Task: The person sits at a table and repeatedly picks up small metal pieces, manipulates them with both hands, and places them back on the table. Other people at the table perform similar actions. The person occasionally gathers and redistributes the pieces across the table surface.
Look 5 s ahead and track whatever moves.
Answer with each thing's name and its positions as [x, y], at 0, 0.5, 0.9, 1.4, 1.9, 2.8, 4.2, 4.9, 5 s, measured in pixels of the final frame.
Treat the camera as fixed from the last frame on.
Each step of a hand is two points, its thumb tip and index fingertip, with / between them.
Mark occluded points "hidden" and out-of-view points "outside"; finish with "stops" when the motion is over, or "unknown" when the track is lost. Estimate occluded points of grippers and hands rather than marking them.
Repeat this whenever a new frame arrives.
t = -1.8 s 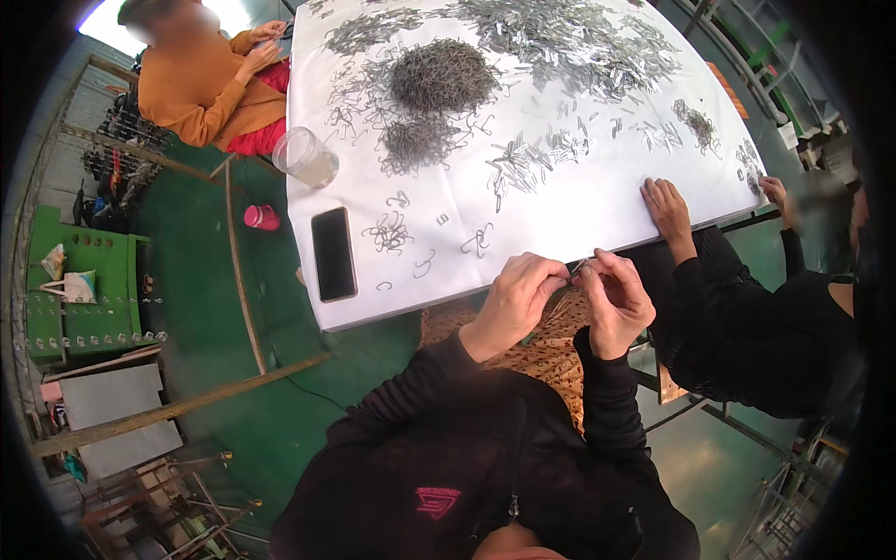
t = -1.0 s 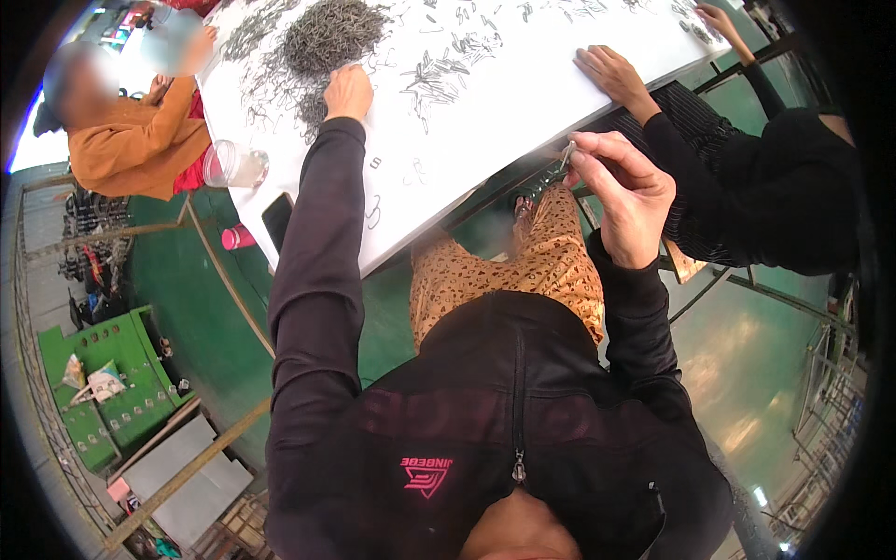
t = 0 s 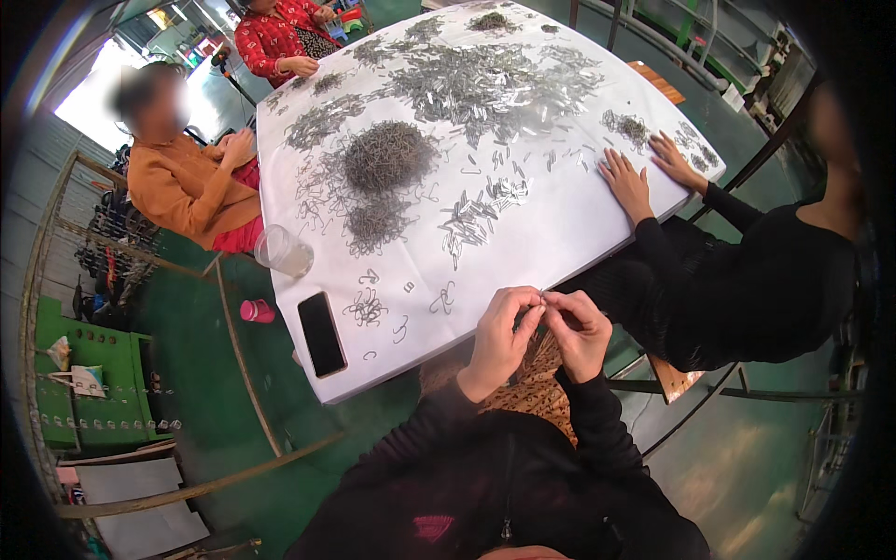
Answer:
long chain of metal hooks and clips: [542, 305] [534, 325] [533, 336] [528, 325] [540, 304] [526, 328] [536, 300] [519, 330] [515, 333]
left hand: [539, 308]/[536, 299] [523, 319]/[524, 315] [522, 332]/[522, 329] [522, 326]/[521, 320] [531, 312]/[529, 304] [411, 215]/[410, 216] [532, 293]/[533, 288] [512, 324]/[512, 320] [507, 327]/[507, 323]
right hand: [548, 308]/[548, 293] [538, 221]/[531, 213] [511, 205]/[507, 203] [539, 248]/[535, 234] [549, 292]/[547, 271] [551, 315]/[552, 302] [546, 303]/[542, 287] [486, 217]/[485, 213] [489, 215]/[484, 213]

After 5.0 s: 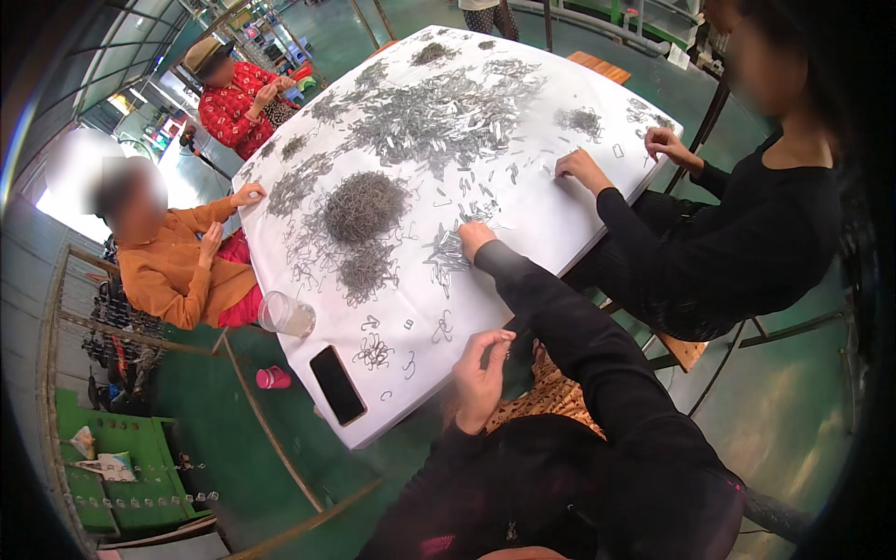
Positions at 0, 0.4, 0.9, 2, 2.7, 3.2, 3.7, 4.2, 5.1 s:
long chain of metal hooks and clips: [512, 343] [506, 343] [519, 316] [532, 342] [546, 364] [541, 340] [549, 334] [554, 337] [608, 305]
left hand: [503, 339]/[503, 335] [499, 328]/[497, 324] [510, 317]/[508, 311] [393, 236]/[388, 236] [371, 302]/[378, 299] [398, 286]/[394, 286] [388, 252]/[387, 247] [454, 264]/[454, 258] [592, 295]/[586, 289]
right hand: [469, 240]/[464, 240] [487, 275]/[486, 272] [523, 300]/[514, 288] [531, 329]/[527, 318] [535, 343]/[531, 332] [541, 338]/[537, 327] [544, 334]/[542, 322] [554, 331]/[550, 315] [594, 311]/[592, 297]

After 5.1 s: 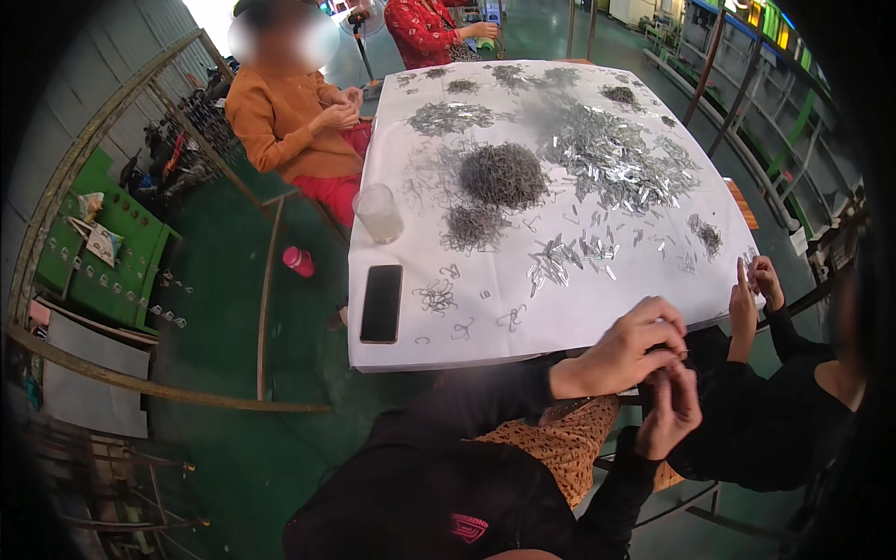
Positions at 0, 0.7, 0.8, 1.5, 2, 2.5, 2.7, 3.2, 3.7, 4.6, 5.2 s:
long chain of metal hooks and clips: [637, 389] [730, 484] [744, 501] hidden hidden hidden hidden hidden hidden hidden hidden
left hand: [673, 361]/[674, 352] [642, 357]/[641, 358] [622, 375]/[621, 378] [614, 360]/[617, 360] [607, 357]/[611, 358] [605, 357]/[608, 358] [606, 358]/[609, 359] [607, 355]/[607, 355] [581, 396]/[583, 393] [488, 245]/[487, 243] [525, 291]/[527, 292]

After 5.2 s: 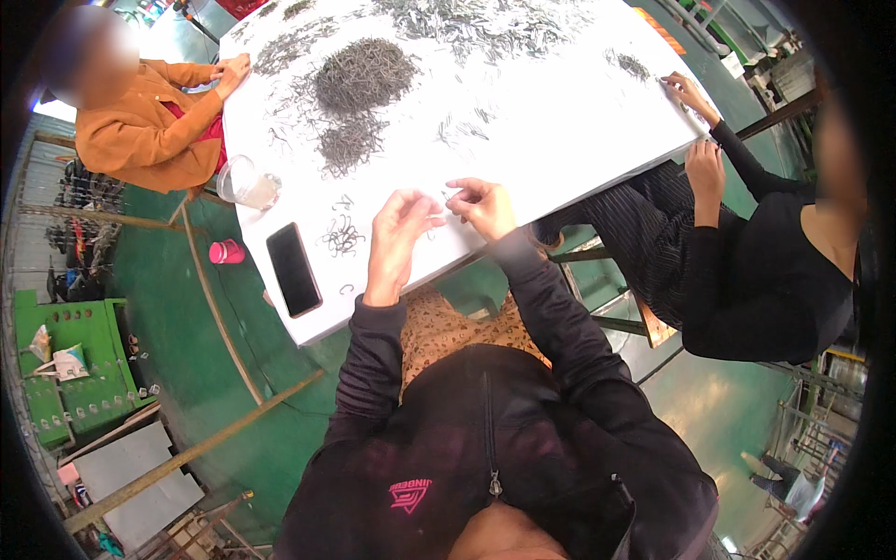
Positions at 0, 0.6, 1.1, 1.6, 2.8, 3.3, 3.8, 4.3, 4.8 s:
short chain of metal hooks and clips: [447, 204] [457, 205] [446, 219] [497, 213] [540, 241] [535, 260] [533, 251] [525, 254] [513, 254]
left hand: [426, 201]/[429, 200] [449, 197]/[452, 196] [442, 213]/[443, 213] [490, 220]/[488, 218] [369, 137]/[368, 135] [436, 192]/[441, 187] [531, 255]/[528, 248] [515, 249]/[516, 248] [504, 249]/[506, 246]
right hand: [451, 202]/[448, 190] [468, 216]/[470, 192] [472, 160]/[468, 156] [502, 200]/[500, 187] [551, 239]/[555, 227] [540, 260]/[542, 247] [537, 262]/[540, 250] [537, 142]/[534, 134] [517, 143]/[515, 140]

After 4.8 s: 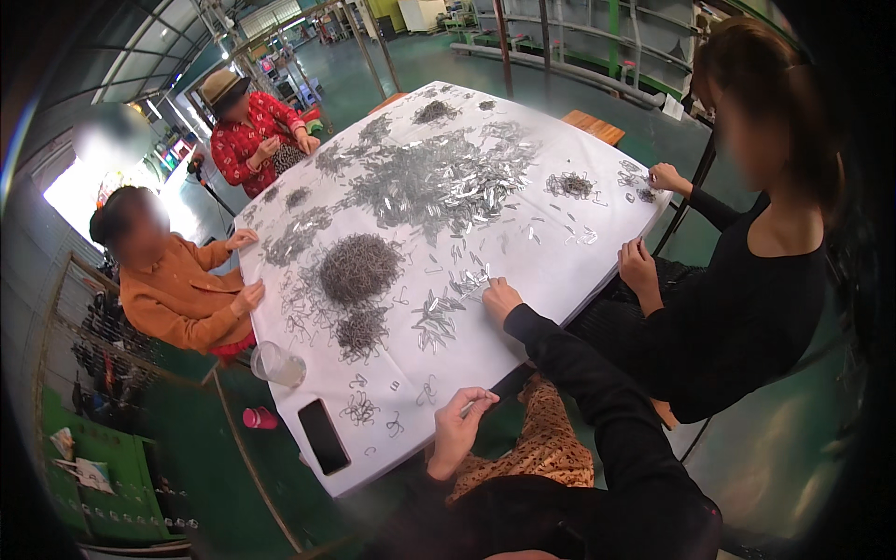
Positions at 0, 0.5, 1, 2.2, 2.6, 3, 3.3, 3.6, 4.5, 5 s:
short chain of metal hooks and clips: [496, 402] [509, 377] [518, 375] [550, 382] [545, 390] [541, 393] [535, 400] [537, 402] [544, 394] [527, 403]
left hand: [487, 400]/[489, 396] [495, 391]/[496, 388] [512, 390]/[504, 376] [362, 336]/[361, 332] [405, 369]/[411, 357] [411, 377]/[414, 364] [472, 355]/[473, 345] [463, 374]/[467, 358] [369, 353]/[364, 359] [451, 371]/[453, 365]
right hand: [495, 299]/[493, 297] [517, 354]/[509, 340] [527, 372]/[528, 359] [559, 374]/[560, 365] [559, 384]/[558, 373] [558, 388]/[558, 376] [556, 392]/[557, 381] [555, 391]/[555, 380] [564, 392]/[564, 382] [543, 395]/[542, 382]

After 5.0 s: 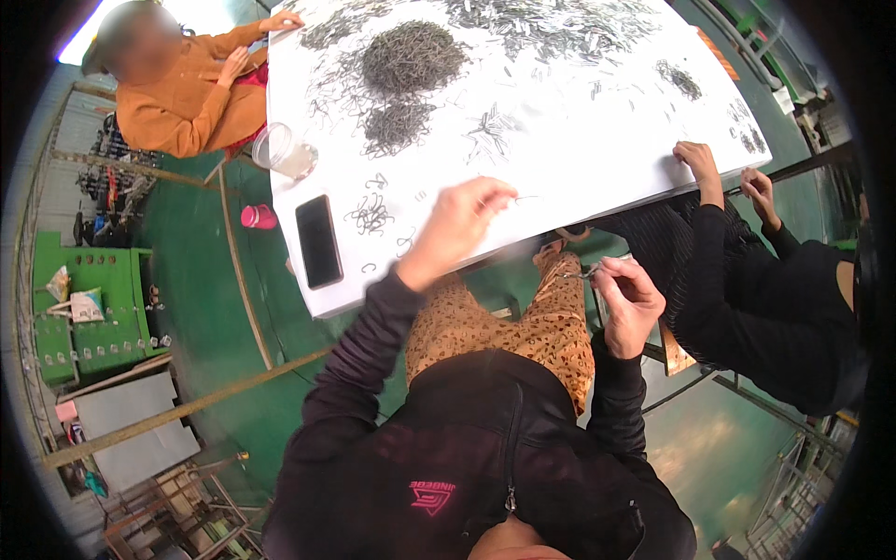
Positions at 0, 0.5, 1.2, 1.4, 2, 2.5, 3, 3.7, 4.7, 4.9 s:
short chain of metal hooks and clips: [577, 274] [571, 244] [551, 253] [554, 259] [581, 241] [589, 255] [584, 268] [580, 251] [549, 257] [553, 243]
left hand: [502, 198]/[506, 193] [566, 241]/[566, 235] [544, 254]/[546, 250] [543, 257]/[542, 253] [563, 255]/[562, 246] [422, 137]/[413, 150] [401, 137]/[402, 133] [567, 252]/[567, 243] [540, 253]/[540, 247] [545, 242]/[542, 235]
right hand: [598, 274]/[604, 258] [572, 254]/[576, 238] [567, 133]/[563, 131] [573, 150]/[564, 133] [589, 246]/[601, 206] [605, 246]/[607, 225] [602, 260]/[606, 236] [579, 259]/[587, 240] [538, 145]/[533, 136] [562, 197]/[558, 183]

